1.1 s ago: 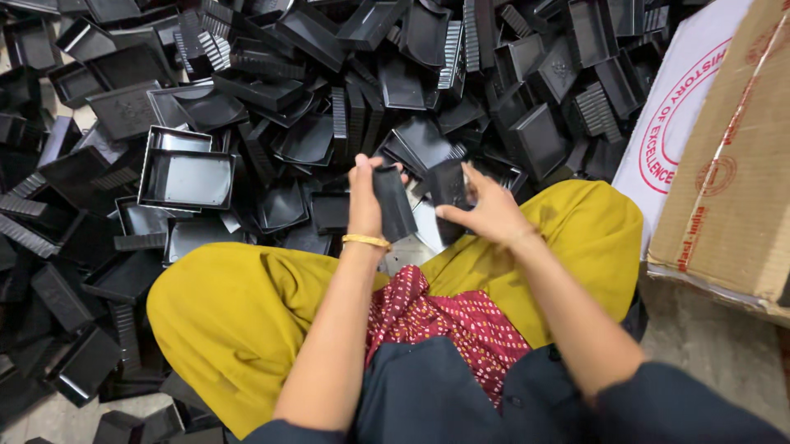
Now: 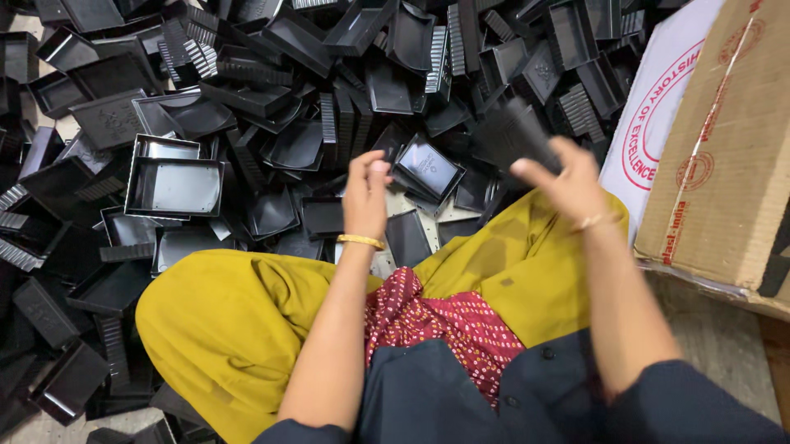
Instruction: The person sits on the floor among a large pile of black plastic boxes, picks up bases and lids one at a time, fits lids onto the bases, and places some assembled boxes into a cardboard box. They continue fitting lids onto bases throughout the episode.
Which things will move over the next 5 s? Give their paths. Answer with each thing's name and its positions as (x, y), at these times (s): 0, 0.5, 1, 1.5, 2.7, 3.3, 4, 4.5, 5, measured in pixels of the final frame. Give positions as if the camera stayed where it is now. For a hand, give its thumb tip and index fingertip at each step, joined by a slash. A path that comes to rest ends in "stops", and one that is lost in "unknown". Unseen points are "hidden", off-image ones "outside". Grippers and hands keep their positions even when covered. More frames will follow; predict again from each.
black plastic box base: (509, 141) (539, 135) hidden hidden hidden hidden hidden hidden hidden
black plastic box lid: (520, 136) (552, 126) hidden hidden hidden hidden hidden hidden hidden
black plastic box base: (427, 168) (427, 168) (423, 177) (382, 192) (404, 211) (409, 230) (524, 148) hidden hidden
black plastic box lid: (474, 191) (474, 191) (474, 191) (470, 173) (419, 209) (416, 220) (524, 147) hidden hidden
black plastic box base: hidden hidden hidden hidden hidden (416, 196) (416, 196) (391, 183) (396, 189)
black plastic box lid: hidden hidden hidden hidden hidden hidden (424, 228) (429, 215) (435, 181)
left hand: (383, 161)/(384, 152) (399, 144)/(390, 135) (398, 169)/(398, 154) (336, 155)/(369, 145) (376, 163)/(406, 152) (390, 160)/(381, 186) (411, 208)/(393, 171) (398, 190)/(378, 145) (408, 175)/(381, 150)
right hand: (500, 168)/(517, 145) (549, 154)/(576, 120) unknown

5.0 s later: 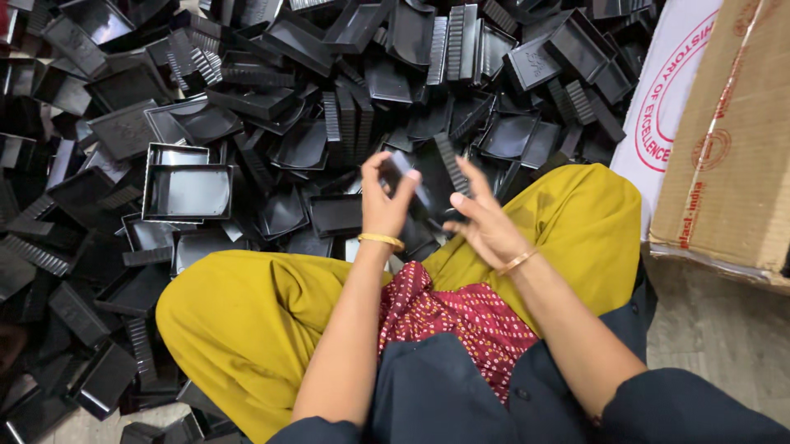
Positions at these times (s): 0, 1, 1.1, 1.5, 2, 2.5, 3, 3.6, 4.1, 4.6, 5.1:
black plastic box base: (402, 183) (417, 215) (419, 219) hidden hidden hidden hidden hidden hidden hidden hidden
black plastic box lid: (443, 173) (425, 206) (427, 210) hidden hidden hidden hidden hidden hidden hidden hidden
black plastic box base: (395, 161) (395, 161) (395, 161) (395, 161) (389, 156) (407, 202) (424, 201) (423, 214) hidden hidden hidden
black plastic box lid: (507, 136) (507, 136) (507, 136) (507, 136) (502, 135) (434, 185) (435, 197) (431, 204) hidden hidden hidden
black plastic box base: hidden hidden hidden hidden hidden hidden hidden hidden hidden (410, 182) (413, 202)
black plastic box lid: hidden hidden hidden hidden hidden hidden hidden hidden (444, 209) (455, 178) (430, 198)
left hand: (415, 169)/(387, 145) (400, 154)/(388, 178) (400, 151)/(389, 177) (448, 173)/(429, 169) (374, 157)/(355, 119) (394, 156)/(423, 150) (398, 158)/(424, 151) (404, 147)/(389, 171) (445, 205)/(429, 212) (392, 166)/(388, 135) (383, 154)/(415, 147)
right hand: (451, 198)/(453, 157) (430, 228)/(428, 214) (429, 232)/(439, 215) (754, 113)/(698, 91) (506, 129)/(537, 100) (426, 211)/(432, 163) (427, 220)/(440, 177) (433, 223)/(435, 199) (710, 106)/(673, 98) (434, 178)/(444, 151) (411, 217)/(441, 170)

